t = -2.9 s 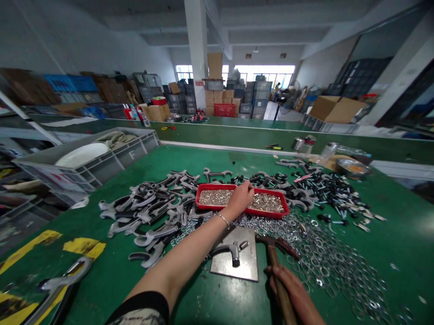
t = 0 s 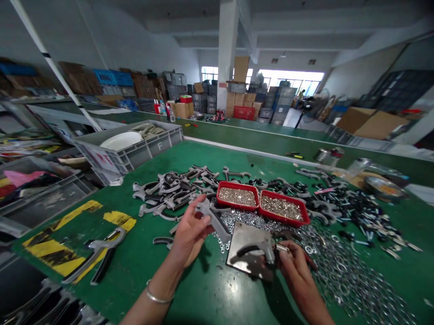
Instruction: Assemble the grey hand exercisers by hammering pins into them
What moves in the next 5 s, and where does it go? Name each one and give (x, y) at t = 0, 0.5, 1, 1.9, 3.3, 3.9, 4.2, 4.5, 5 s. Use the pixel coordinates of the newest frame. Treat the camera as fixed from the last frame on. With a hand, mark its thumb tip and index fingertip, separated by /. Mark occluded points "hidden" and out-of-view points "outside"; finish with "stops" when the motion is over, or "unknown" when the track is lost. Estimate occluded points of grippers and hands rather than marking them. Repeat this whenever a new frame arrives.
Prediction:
grey exerciser handle with black grip: (260, 247) outside outside (269, 312) hidden (258, 255) stops
grey hooked exerciser handle: (213, 219) (222, 238) (253, 302) (254, 286) hidden (250, 242) (248, 243) (246, 243) (253, 236)
left hand: (209, 216)/(203, 195) (222, 235)/(221, 217) (262, 293)/(257, 276) (256, 288)/(253, 279) (274, 207)/(276, 206) (268, 209)/(266, 211) (242, 230)/(240, 231) (241, 233)/(238, 238) (253, 237)/(252, 241)
right hand: (280, 250)/(278, 244) (281, 302)/(269, 315) unknown

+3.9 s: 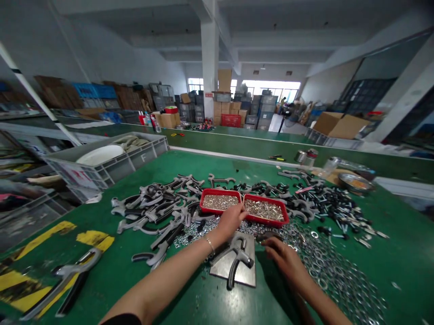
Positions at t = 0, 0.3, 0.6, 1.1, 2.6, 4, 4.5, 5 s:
wooden-handled claw hammer: (285, 269) (282, 264) (281, 261) (278, 256) (274, 269) stops
grey exerciser handle with black grip: (238, 259) (237, 260) (237, 259) (237, 260) (241, 259) (238, 265) (237, 269) (238, 261)
grey hooked exerciser handle: (231, 247) (229, 249) (228, 248) (235, 240) (236, 243) (225, 256) stops
red-handled awl: (287, 256) (287, 256) (287, 256) (287, 256) (287, 256) (246, 233) (235, 226) (268, 224)
left hand: (248, 212)/(246, 214) (221, 235)/(220, 237) (221, 238)/(219, 244) (235, 242)/(234, 246) (238, 260)/(233, 229) (230, 263)/(229, 246) (229, 261)/(228, 248) (215, 202)/(217, 203)
right hand: (265, 246)/(263, 246) (251, 234)/(251, 240) (248, 235)/(248, 241) (279, 263)/(281, 260) (271, 266)/(267, 278) (242, 233)/(243, 237) (231, 230)/(231, 233) (262, 220)/(263, 220)

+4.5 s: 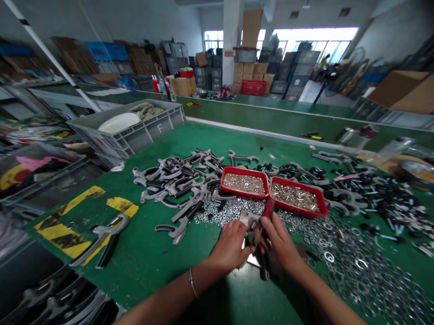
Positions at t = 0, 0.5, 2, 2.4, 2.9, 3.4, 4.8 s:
wooden-handled claw hammer: (307, 262) (307, 262) (307, 262) (307, 262) (297, 273) hidden (300, 260)
grey hooked exerciser handle: (248, 242) (249, 242) (248, 247) (247, 251) (248, 244) stops
red-handled awl: (267, 215) (304, 215) (309, 229) stops
left hand: (253, 247)/(252, 233) (239, 182)/(241, 184) (255, 233)/(252, 235) (256, 239)/(254, 238) (239, 189)/(241, 192) (237, 181)/(238, 183) (258, 222)/(256, 223)
right hand: (261, 218)/(260, 221) (297, 209)/(296, 209) (268, 232)/(266, 235) (259, 236)/(259, 238) (279, 250)/(274, 243) unknown

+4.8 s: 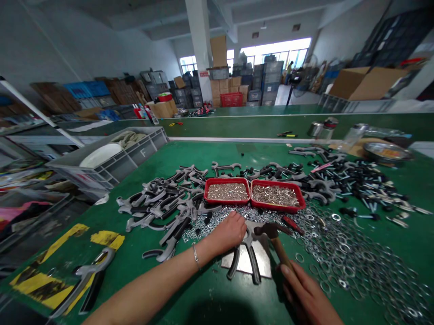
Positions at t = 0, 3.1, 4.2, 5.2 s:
wooden-handled claw hammer: (283, 257) (289, 299) stops
grey exerciser handle with black grip: (160, 255) (211, 256) (221, 297) (250, 323)
left hand: (243, 227)/(242, 229) (212, 253)/(216, 255) (239, 302)/(241, 290) outside/(264, 315)
right hand: (281, 265)/(277, 268) (337, 234)/(334, 230) (253, 283)/(250, 280) (254, 288)/(252, 290)

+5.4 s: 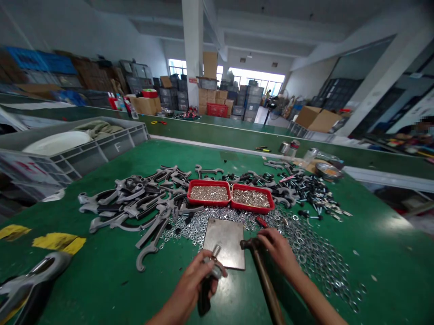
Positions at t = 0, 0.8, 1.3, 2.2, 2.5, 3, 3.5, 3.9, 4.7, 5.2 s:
grey exerciser handle with black grip: (211, 274) (222, 242) (221, 249) (226, 252) (223, 247) (235, 247) (231, 264) (228, 264) (220, 268) (220, 263)
metal spring: (216, 250) (218, 229) (217, 236) (218, 236) (215, 230) (227, 230) (224, 241) (221, 243) (217, 255) (216, 245)
black-knobbed adjusting screw: hidden hidden hidden hidden hidden hidden (246, 264) (239, 262) (230, 276) (231, 263)
left hand: (213, 259)/(217, 262) (228, 229)/(230, 237) (228, 235)/(226, 245) (229, 239)/(230, 240) (226, 233)/(226, 241) (235, 229)/(236, 236) (234, 244)/(236, 253) (230, 245)/(232, 251) (224, 259)/(227, 263) (224, 247)/(227, 252)
right hand: (261, 236)/(259, 239) (263, 227)/(261, 229) (262, 231)/(258, 230) (232, 262)/(226, 247) (293, 225)/(287, 220) (308, 228)/(306, 223) (252, 274)/(247, 263) (243, 265)/(242, 265) (233, 263)/(224, 304) (227, 275)/(232, 272)

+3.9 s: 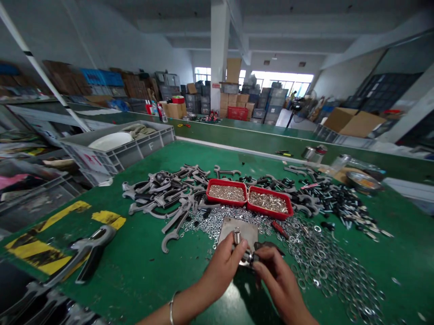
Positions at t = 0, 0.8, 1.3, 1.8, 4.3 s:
wooden-handled claw hammer: (274, 260) (274, 260) (274, 260) (274, 260) (286, 257)
grey exerciser handle with black grip: (243, 257) (236, 260) (235, 256) (245, 259) (240, 230)
metal spring: (237, 237) (232, 248) (231, 239) (245, 252) (252, 229)
black-knobbed adjusting screw: (254, 258) (244, 270) (246, 258) (251, 264) (244, 243)
left hand: (246, 240)/(246, 247) (239, 253)/(242, 257) (239, 242)/(242, 247) (251, 251)/(252, 253) (242, 223)/(238, 226)
right hand: (257, 261)/(256, 262) (247, 259)/(236, 295) (241, 267)/(245, 267) (256, 254)/(244, 284) (295, 267)/(285, 280)

